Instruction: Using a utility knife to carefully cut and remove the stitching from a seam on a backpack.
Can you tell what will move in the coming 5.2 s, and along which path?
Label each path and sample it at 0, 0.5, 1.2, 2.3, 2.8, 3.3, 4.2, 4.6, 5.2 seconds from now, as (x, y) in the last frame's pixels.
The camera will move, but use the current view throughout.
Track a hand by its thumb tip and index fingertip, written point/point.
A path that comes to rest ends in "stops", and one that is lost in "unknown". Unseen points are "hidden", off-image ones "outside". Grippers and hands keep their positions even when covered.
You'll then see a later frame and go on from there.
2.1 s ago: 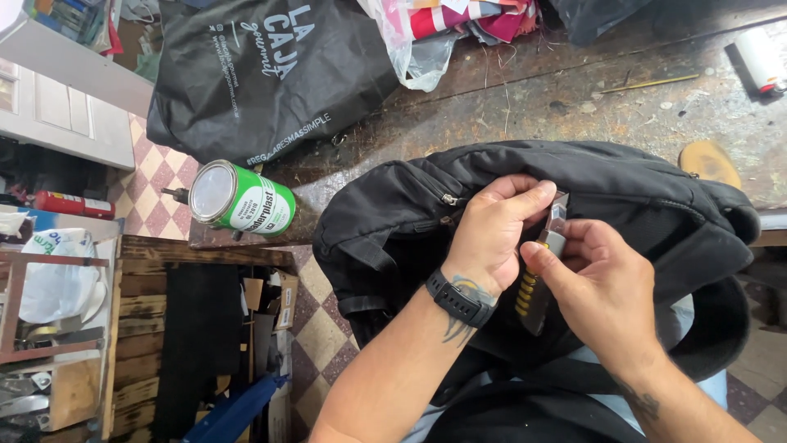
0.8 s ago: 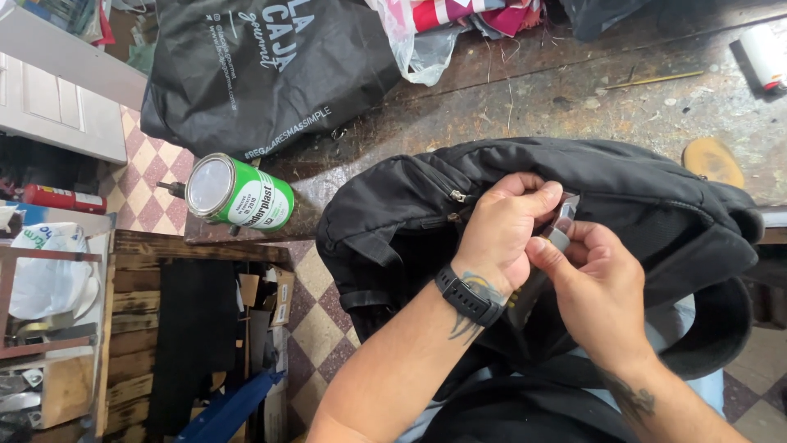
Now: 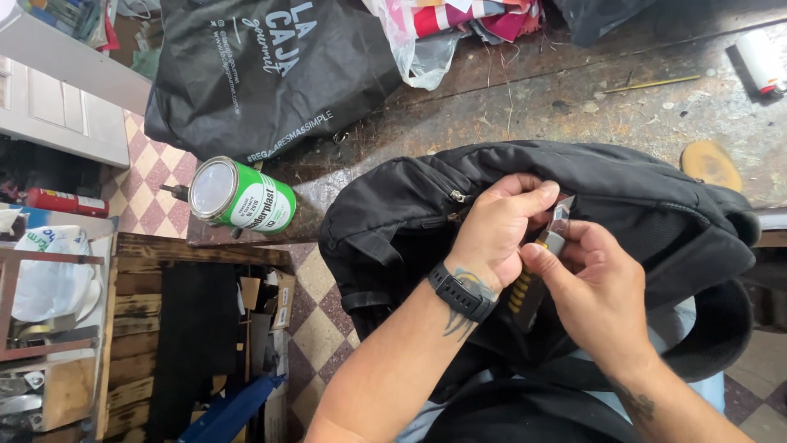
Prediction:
black backpack: (545, 253) (543, 254) (514, 236) (534, 259) (498, 319) (473, 221) (413, 196) (397, 193) (393, 196)
yellow and grey utility knife: (539, 265) (539, 264) (545, 273) (667, 263) hidden hidden (389, 307) (373, 291) (381, 290)
left hand: (554, 186)/(548, 190) (554, 188)/(542, 195) (563, 184)/(551, 187) (537, 218)/(545, 226) (512, 296)/(524, 288) (391, 236)/(387, 237) (344, 232)/(359, 224) stops
right hand: (528, 250)/(547, 227) (529, 242)/(543, 232) (539, 240)/(556, 228) (678, 244)/(664, 214) unknown

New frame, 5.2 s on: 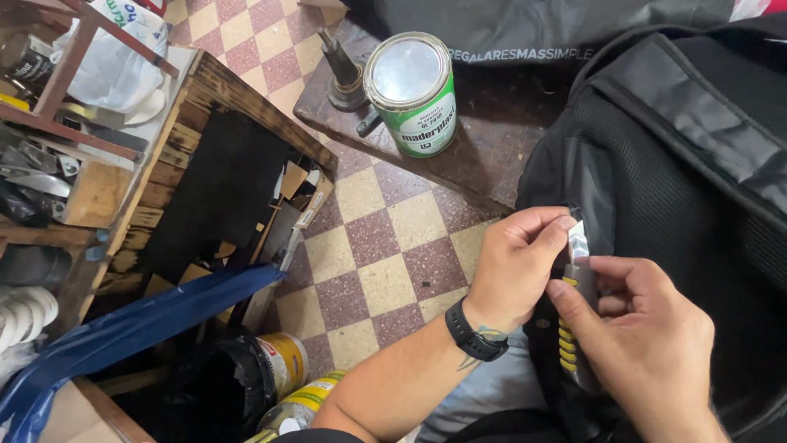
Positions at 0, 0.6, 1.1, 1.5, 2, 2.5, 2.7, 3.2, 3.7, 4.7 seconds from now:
black backpack: (670, 215) (676, 223) (679, 230) (684, 232) (679, 231) (677, 233) (681, 236) (685, 240) stops
yellow and grey utility knife: (575, 308) (573, 312) (574, 325) (578, 342) (577, 324) (568, 319) (569, 321) (573, 329) (602, 356) (574, 344)
left hand: (566, 222)/(576, 218) (571, 225)/(577, 219) (572, 225)/(576, 220) (583, 230)/(581, 230) (579, 231)/(584, 237) (578, 233)/(583, 235) (580, 235)/(582, 232) (582, 237)/(583, 232) (579, 237)/(582, 237) (582, 245)/(580, 243)
right hand: (557, 291)/(588, 266) (560, 293)/(589, 275) (564, 302)/(592, 290) (569, 321)/(589, 299) (563, 302)/(588, 280) (553, 301)/(589, 282) (557, 301)/(589, 285) (566, 304)/(595, 291) (604, 309)/(600, 298) (566, 315)/(583, 295)

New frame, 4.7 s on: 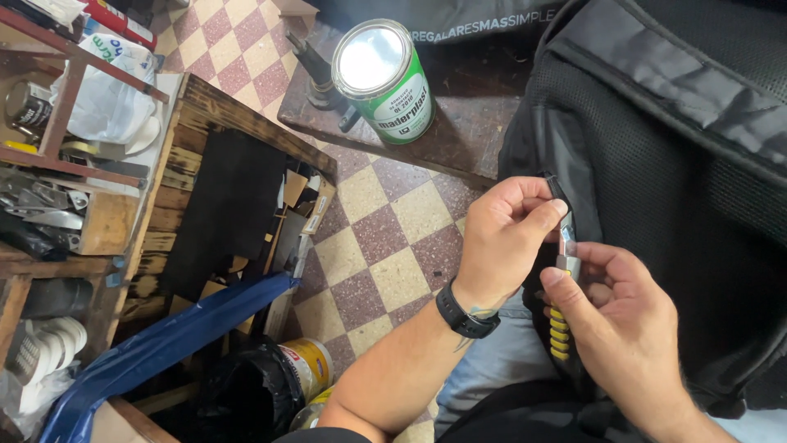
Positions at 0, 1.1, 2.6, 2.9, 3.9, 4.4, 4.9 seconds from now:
black backpack: (658, 185) (665, 194) (661, 195) stops
left hand: (559, 204)/(557, 201) (565, 207)/(559, 207) (568, 214)/(562, 218) stops

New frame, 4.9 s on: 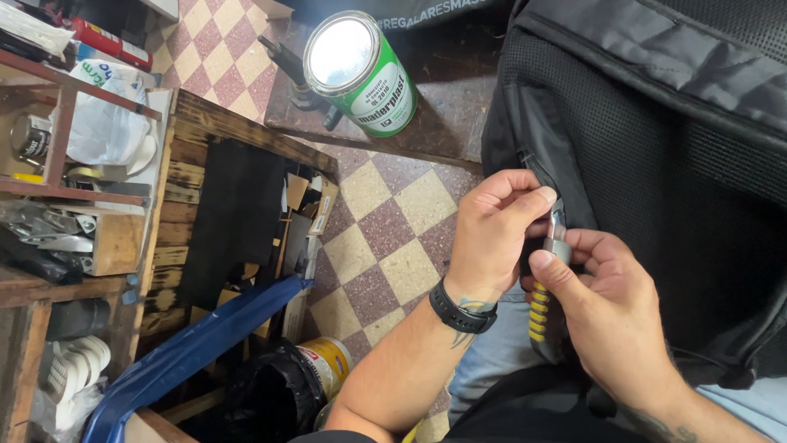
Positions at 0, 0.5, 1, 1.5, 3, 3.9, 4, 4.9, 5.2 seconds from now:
black backpack: (646, 167) (652, 169) (650, 168) (644, 167) (657, 172) (760, 144) (743, 143) (736, 153) (732, 150)
yellow and grey utility knife: (547, 285) (542, 287) (573, 311) (644, 246) outside outside outside (601, 280) (590, 264)
left hand: (548, 192)/(543, 195) (552, 192)/(543, 198) (546, 193)/(540, 191) (549, 206)/(549, 207) (537, 200)/(547, 185) (574, 160)/(604, 137) (568, 157)/(593, 143) (586, 173)/(596, 170) (577, 165)/(580, 172)
right hand: (539, 256)/(547, 239) (539, 256)/(540, 243) (568, 273)/(565, 261) (600, 221)/(597, 202) (732, 267)/(776, 260) outside unknown

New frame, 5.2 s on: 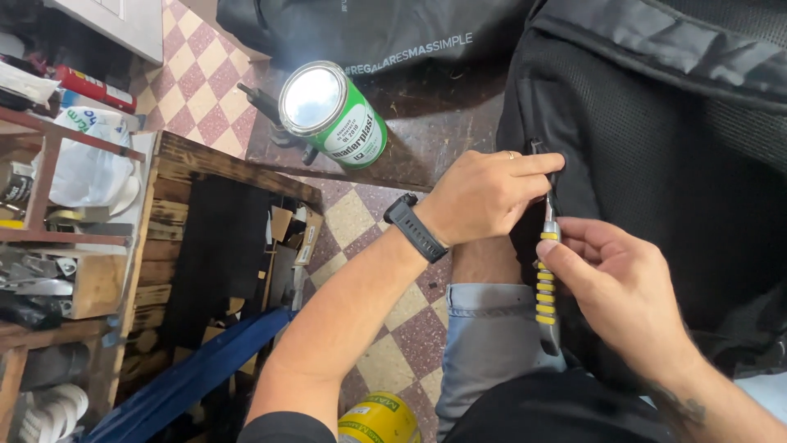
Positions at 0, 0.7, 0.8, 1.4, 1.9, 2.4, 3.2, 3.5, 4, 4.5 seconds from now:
black backpack: (654, 172) (651, 177) (652, 179) (652, 184) (649, 187) (651, 189) stops
yellow and grey utility knife: (547, 278) (551, 275) (549, 276) (554, 285) (555, 301) (562, 297) (569, 297) (568, 295) (562, 310) (561, 308)
left hand: (531, 190)/(533, 196) (536, 191)/(533, 196) (536, 192)/(531, 198) (528, 205)/(533, 201) (525, 213)/(533, 204) (535, 222)/(542, 212) (538, 219)/(540, 214) (532, 221)/(537, 216) (540, 218)/(523, 222) (541, 217)/(525, 222)
right hand: (545, 247)/(544, 228) (551, 230)/(542, 227) (550, 234)/(541, 229) (553, 240)/(545, 236) (553, 265)/(549, 250) (562, 260)/(556, 249) (565, 258)/(555, 246) (566, 253)/(556, 243) (562, 274)/(552, 263) (558, 277)/(554, 257)

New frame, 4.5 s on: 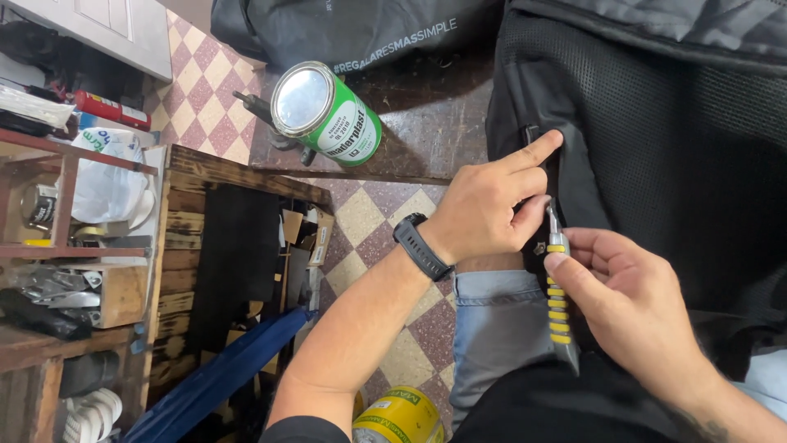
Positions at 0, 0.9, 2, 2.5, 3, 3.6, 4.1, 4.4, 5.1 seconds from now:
black backpack: (647, 165) (647, 167) (652, 176) (655, 178) (655, 176) (663, 179) (676, 157) (676, 127) (667, 137)
yellow and grey utility knife: (558, 290) (554, 305) (565, 307) (561, 301) (567, 328) (577, 312) (578, 292) (596, 295) (571, 289)
left hand: (534, 199)/(517, 206) (538, 201)/(546, 199) (546, 206)/(586, 166) (583, 200)/(586, 165) (580, 213)/(590, 154) (558, 212)/(598, 146) (552, 193)/(615, 128) (559, 162)/(629, 96) (569, 182)/(619, 104)
right hand: (553, 259)/(549, 239) (551, 278)/(555, 257) (565, 269)/(559, 262) (564, 262)/(555, 254) (566, 296)/(566, 277) (575, 276)/(572, 268) (580, 256)/(577, 251) (597, 258)/(583, 246) (572, 248)/(573, 241)

